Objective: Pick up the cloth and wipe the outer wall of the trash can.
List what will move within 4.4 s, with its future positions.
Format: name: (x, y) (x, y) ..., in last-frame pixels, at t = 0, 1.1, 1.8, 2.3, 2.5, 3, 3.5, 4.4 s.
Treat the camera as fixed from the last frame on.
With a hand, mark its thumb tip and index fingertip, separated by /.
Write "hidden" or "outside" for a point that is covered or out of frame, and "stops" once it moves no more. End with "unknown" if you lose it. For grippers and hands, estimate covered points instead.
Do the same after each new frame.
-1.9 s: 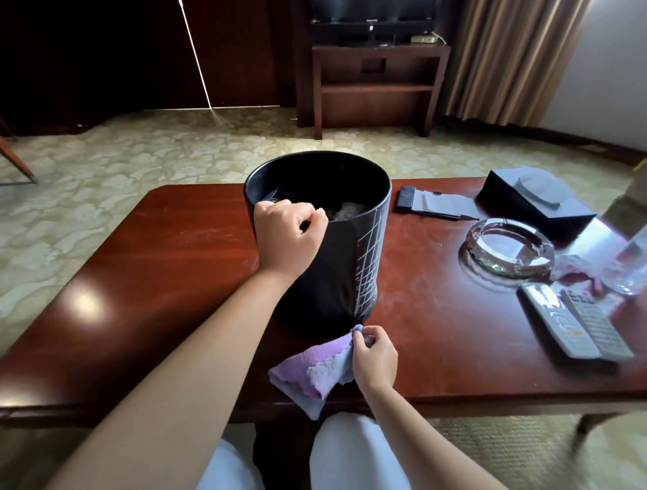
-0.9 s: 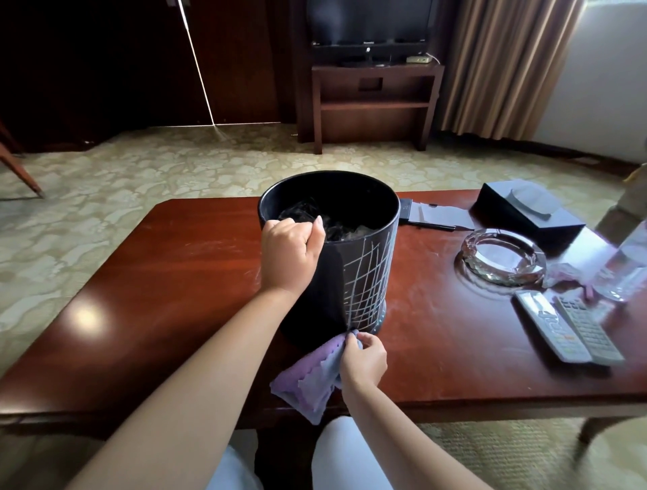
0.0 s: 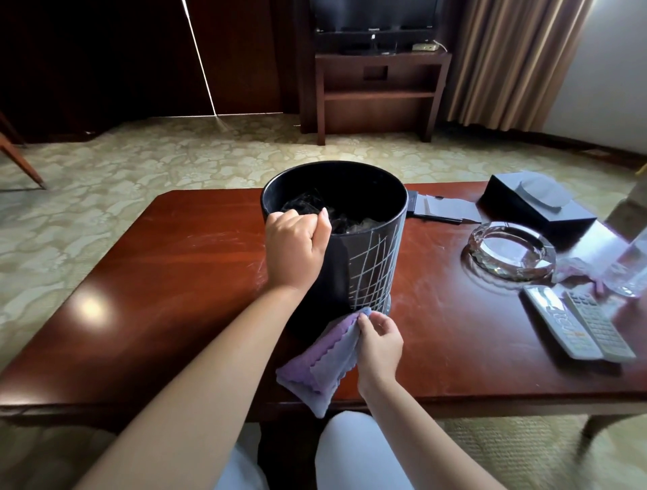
black trash can with grid pattern: (336, 248) (335, 246) (335, 246) (333, 228) (334, 242) (321, 242) (323, 243) (336, 245)
purple cleaning cloth: (323, 362) (331, 331) (325, 316) (328, 292) (324, 310) (334, 306) (320, 312) (336, 313)
left hand: (320, 208)/(313, 242) (319, 208)/(313, 242) (320, 208)/(315, 241) (318, 205)/(309, 243) (313, 205)/(308, 243) (289, 198)/(310, 206) (292, 199)/(313, 209) (320, 213)/(315, 240)
right hand: (363, 318)/(364, 315) (359, 284)/(362, 288) (347, 273)/(350, 275) (351, 235)/(351, 238) (351, 256)/(348, 262) (335, 227)/(326, 226) (346, 235)/(337, 231) (363, 262)/(361, 263)

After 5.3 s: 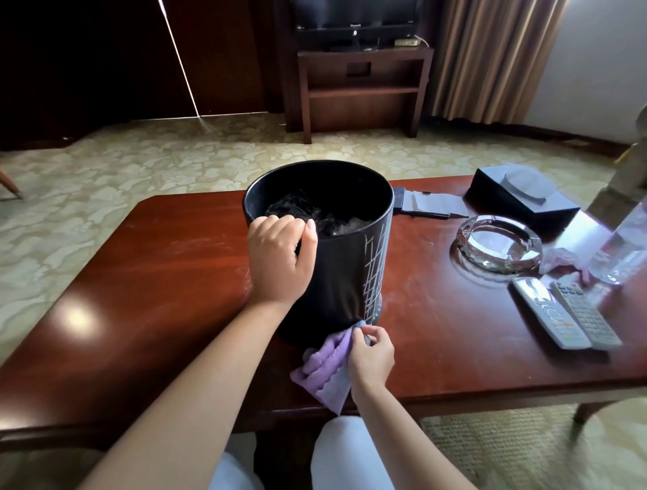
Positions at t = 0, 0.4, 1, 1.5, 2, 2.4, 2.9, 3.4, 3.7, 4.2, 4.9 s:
purple cleaning cloth: (327, 368) (327, 375) (360, 363) (355, 380) (332, 396) (350, 379) (355, 380) (343, 389) (347, 379) (349, 377) (349, 373)
right hand: (358, 330)/(356, 331) (358, 337)/(358, 342) (381, 312)/(379, 307) (374, 324)/(370, 319) (360, 337)/(355, 346) (377, 318)/(375, 319) (374, 326)/(371, 328) (361, 337)/(359, 338) (369, 327)/(369, 328) (373, 322)/(372, 323) (375, 311)/(374, 309)

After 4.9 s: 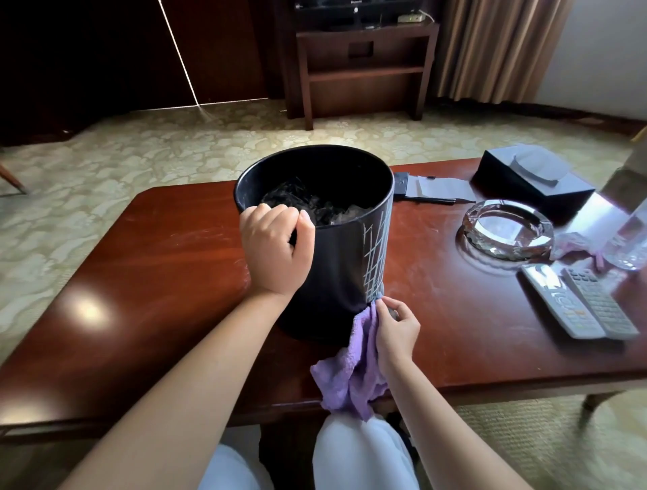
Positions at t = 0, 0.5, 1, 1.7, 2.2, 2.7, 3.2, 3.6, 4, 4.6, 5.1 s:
purple cleaning cloth: (351, 366) (347, 364) (347, 352) (349, 339) (347, 317) (340, 295) (331, 296) (338, 299) (342, 312) (359, 276) (353, 282)
right hand: (377, 302)/(376, 300) (372, 297)/(370, 301) (371, 282)/(369, 283) (365, 294)/(363, 288) (366, 265)/(364, 256) (365, 219)/(362, 204) (343, 229)/(338, 216) (354, 231)/(349, 215) (380, 251)/(379, 240) (385, 216)/(385, 205) (376, 212)/(372, 202)

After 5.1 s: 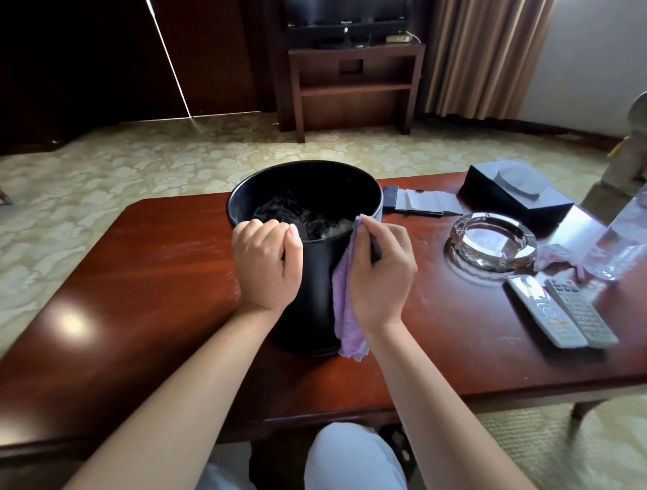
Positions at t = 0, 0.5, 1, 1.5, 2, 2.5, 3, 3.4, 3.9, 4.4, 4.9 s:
black trash can with grid pattern: (309, 256) (309, 256) (310, 255) (311, 255) (312, 253) (300, 258) (319, 256) (320, 256) (320, 257) (321, 262) (320, 271)
purple cleaning cloth: (344, 295) (342, 303) (342, 369) (343, 378) (344, 379) (331, 385) (325, 393) (333, 384) (332, 389) (342, 382) (343, 378)
left hand: (283, 220)/(286, 248) (284, 221)/(287, 249) (285, 221)/(286, 249) (286, 221)/(285, 250) (336, 221)/(335, 247) (282, 224)/(278, 253) (297, 219)/(293, 251) (296, 223)/(295, 251) stops
right hand: (366, 226)/(361, 217) (367, 233)/(364, 221) (369, 320)/(364, 317) (366, 330)/(361, 329) (369, 334)/(366, 328) (361, 335)/(358, 330) (350, 344)/(349, 346) (365, 336)/(362, 330) (361, 344)/(358, 340) (370, 334)/(368, 336) (370, 329)/(367, 330)

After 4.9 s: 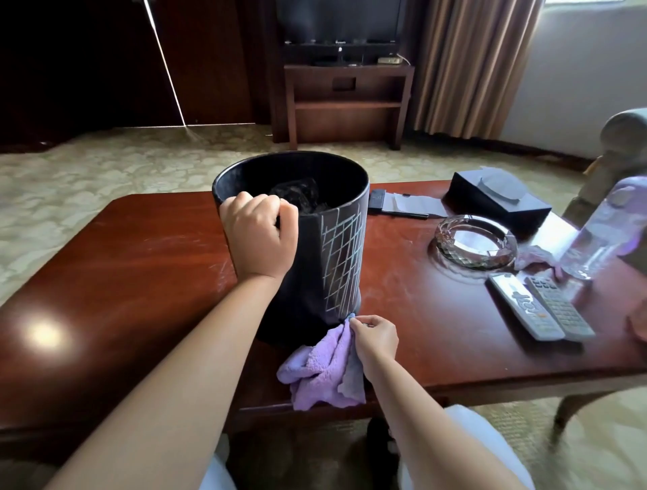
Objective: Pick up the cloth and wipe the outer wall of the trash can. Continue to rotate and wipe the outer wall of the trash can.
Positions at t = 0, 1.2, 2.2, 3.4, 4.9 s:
purple cleaning cloth: (323, 369) (323, 372) (313, 381) (312, 373) (317, 373)
right hand: (353, 319)/(350, 320) (350, 319)/(347, 322) (347, 322)/(343, 326) (351, 311)/(348, 308) (351, 307)/(348, 304)

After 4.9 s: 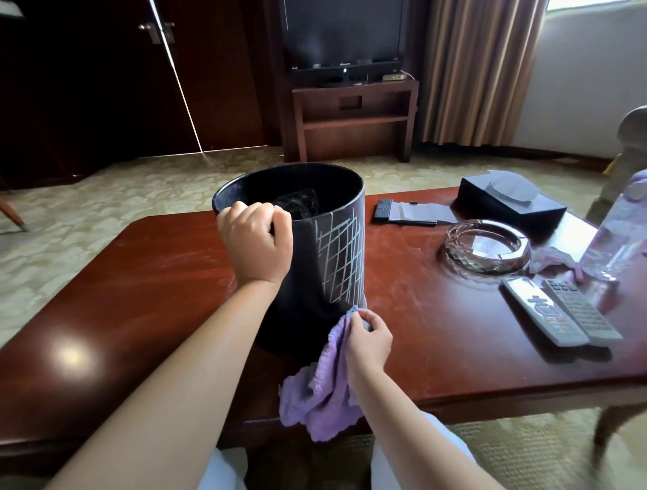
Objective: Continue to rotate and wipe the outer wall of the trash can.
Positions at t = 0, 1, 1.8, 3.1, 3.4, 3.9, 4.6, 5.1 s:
purple cleaning cloth: (322, 384) (325, 383) (312, 377) (319, 347) (323, 369) (332, 371) (334, 378) (335, 375)
right hand: (356, 315)/(352, 313) (357, 306)/(355, 307) (325, 297)/(323, 296) (338, 270)/(335, 274) (345, 295)/(340, 298) (355, 293)/(353, 288) (361, 318)/(357, 318) (362, 301)/(357, 296)

